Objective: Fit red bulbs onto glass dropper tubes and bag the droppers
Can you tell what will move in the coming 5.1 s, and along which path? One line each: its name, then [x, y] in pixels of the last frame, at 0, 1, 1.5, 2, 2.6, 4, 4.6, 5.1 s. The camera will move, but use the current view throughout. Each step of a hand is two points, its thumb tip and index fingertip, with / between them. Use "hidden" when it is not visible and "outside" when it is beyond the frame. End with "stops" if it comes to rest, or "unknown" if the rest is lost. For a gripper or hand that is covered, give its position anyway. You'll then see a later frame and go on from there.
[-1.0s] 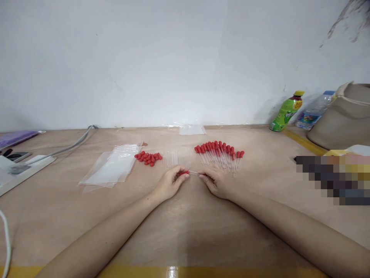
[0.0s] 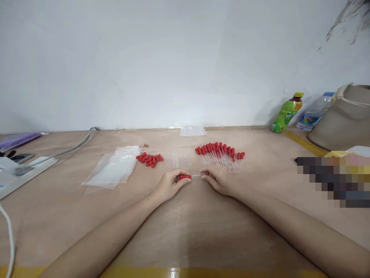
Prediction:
red rubber bulb: [185, 177] [185, 182] [197, 159] hidden hidden hidden hidden hidden
glass dropper tube: [198, 176] [196, 180] [206, 164] hidden hidden hidden hidden hidden
glass dropper tube: hidden hidden hidden hidden hidden [203, 170] [198, 175] [198, 177]
left hand: [191, 179]/[190, 177] [191, 184]/[191, 181] [188, 181]/[189, 177] [188, 181]/[190, 180] [185, 177]/[185, 176] [183, 172]/[184, 171] [188, 175]/[190, 176] [191, 178]/[192, 179]
right hand: [204, 176]/[202, 176] [198, 179]/[204, 188] [209, 167]/[212, 172] [209, 152]/[215, 159] [192, 157]/[195, 158] [212, 172]/[205, 170] [205, 177]/[203, 178] [203, 178]/[201, 180]

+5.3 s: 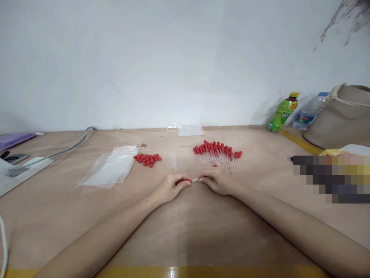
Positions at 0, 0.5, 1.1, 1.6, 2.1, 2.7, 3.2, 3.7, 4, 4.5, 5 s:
red rubber bulb: [187, 181] [184, 178] [184, 181] [202, 153] hidden hidden hidden hidden hidden hidden hidden
glass dropper tube: [197, 180] [196, 177] [195, 180] [208, 160] hidden hidden hidden hidden hidden hidden hidden
red rubber bulb: hidden hidden hidden hidden hidden hidden hidden [153, 157] [178, 164] [184, 176] [185, 175]
glass dropper tube: hidden hidden hidden hidden hidden hidden [197, 160] [198, 169] [198, 168] [197, 172] [195, 175]
left hand: [190, 182]/[192, 183] [189, 180]/[191, 179] [190, 183]/[191, 180] [186, 180]/[187, 168] [187, 182]/[190, 180] [188, 183]/[191, 181] [167, 162]/[167, 160] [156, 155]/[155, 155] [176, 168]/[180, 164] [186, 177]/[188, 177] [187, 177]/[188, 176]
right hand: [200, 179]/[199, 181] [203, 177]/[201, 179] [199, 178]/[199, 184] [209, 163]/[211, 168] [204, 151]/[209, 158] [188, 157]/[191, 158] [198, 161]/[198, 162] [205, 173]/[204, 174] [206, 171]/[203, 169] [205, 174]/[201, 174] [202, 176]/[199, 180]

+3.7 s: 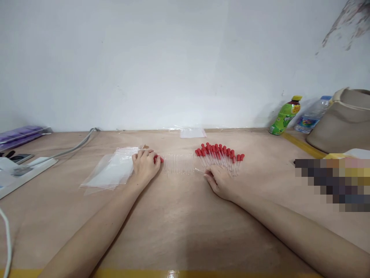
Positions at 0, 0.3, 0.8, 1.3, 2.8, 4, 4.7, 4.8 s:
red rubber bulb: [156, 158] [181, 166] [187, 178] [188, 177] [188, 184] hidden hidden hidden
glass dropper tube: [201, 171] [201, 170] [200, 174] [198, 177] [198, 184] hidden hidden hidden
left hand: [159, 156]/[158, 156] [179, 170]/[183, 166] [189, 179]/[191, 179] [189, 179]/[190, 178] [193, 188]/[193, 186] [189, 184]/[191, 183] [164, 162]/[161, 164] [165, 161]/[162, 163]
right hand: [207, 175]/[206, 176] [209, 174]/[206, 171] [208, 176]/[204, 176] [205, 179]/[202, 182] [201, 184]/[203, 191] [205, 154]/[210, 160] [199, 161]/[202, 163] [203, 163]/[205, 164]

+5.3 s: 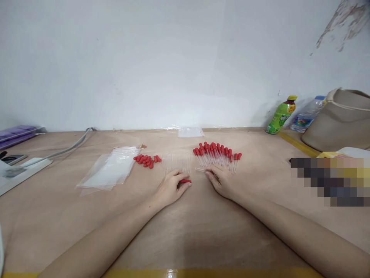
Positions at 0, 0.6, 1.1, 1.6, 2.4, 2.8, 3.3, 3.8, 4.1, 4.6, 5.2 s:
red rubber bulb: [186, 181] [187, 175] [188, 180] [185, 177] [185, 182] [198, 157] hidden hidden hidden hidden hidden
glass dropper tube: [201, 170] [197, 176] [197, 180] [197, 178] [197, 182] [206, 164] hidden hidden hidden hidden hidden
glass dropper tube: hidden hidden hidden hidden hidden hidden hidden hidden [194, 157] [206, 167] [197, 174]
left hand: [189, 182]/[191, 179] [189, 177]/[190, 177] [191, 181]/[192, 182] [189, 181]/[190, 179] [190, 185]/[191, 182] [187, 181]/[186, 173] [187, 183]/[189, 182] [182, 178]/[182, 180] [160, 159]/[162, 158] [159, 157]/[162, 156] [187, 177]/[183, 176]
right hand: [209, 172]/[204, 171] [203, 180]/[199, 181] [204, 179]/[201, 181] [205, 179]/[202, 180] [200, 180]/[198, 185] [208, 166]/[209, 171] [203, 152]/[210, 159] [190, 159]/[194, 161] [194, 160]/[198, 161] [211, 168]/[212, 170] [204, 176]/[200, 175]

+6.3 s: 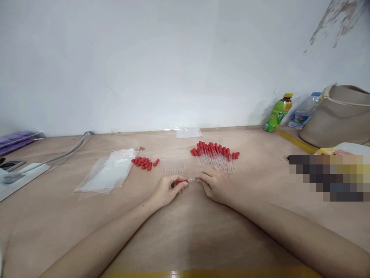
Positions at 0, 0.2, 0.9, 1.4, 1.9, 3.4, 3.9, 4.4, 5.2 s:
red rubber bulb: [183, 181] [181, 182] [181, 185] [182, 188] [200, 148] hidden hidden hidden hidden
glass dropper tube: [193, 180] [194, 180] [193, 184] [192, 188] hidden hidden hidden hidden hidden
pile of red rubber bulbs: [145, 163] [145, 163] [145, 163] [145, 163] [145, 163] [155, 162] [164, 165] stops
left hand: [187, 183]/[188, 183] [186, 184]/[188, 182] [187, 188]/[188, 186] [186, 190]/[189, 186] [182, 185]/[185, 182] [163, 157]/[163, 160] [167, 158]/[167, 157] unknown
right hand: [200, 179]/[196, 180] [201, 180]/[199, 180] [197, 183]/[198, 189] [197, 189]/[201, 197] [200, 152]/[202, 157] [195, 166]/[197, 166] [199, 166]/[201, 168] [202, 168]/[202, 170] [205, 172]/[202, 168]

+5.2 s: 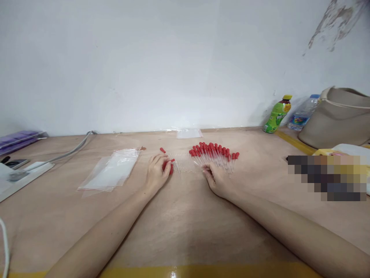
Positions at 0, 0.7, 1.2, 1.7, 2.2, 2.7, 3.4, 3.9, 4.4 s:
red rubber bulb: [165, 164] [181, 174] [181, 179] [180, 178] [180, 182] [180, 182] [209, 145] [204, 144] hidden
glass dropper tube: [199, 165] [192, 173] [190, 179] [192, 176] [192, 181] [191, 181] hidden hidden hidden
red rubber bulb: [162, 150] [182, 151] [182, 151] [182, 151] [182, 151] [182, 151] [182, 151] [182, 151] [185, 148]
left hand: [170, 163]/[171, 162] [180, 176]/[184, 173] [183, 180]/[185, 179] [185, 181]/[185, 176] [186, 184]/[186, 181] [186, 185]/[187, 183] [184, 184]/[186, 176] [176, 162]/[176, 163] [188, 149]/[187, 148]
right hand: [206, 172]/[202, 168] [199, 177]/[195, 177] [197, 179]/[193, 182] [199, 177]/[197, 177] [196, 179]/[196, 183] [195, 181]/[195, 188] [207, 150]/[208, 158] [196, 153]/[201, 158] [176, 176]/[182, 178]

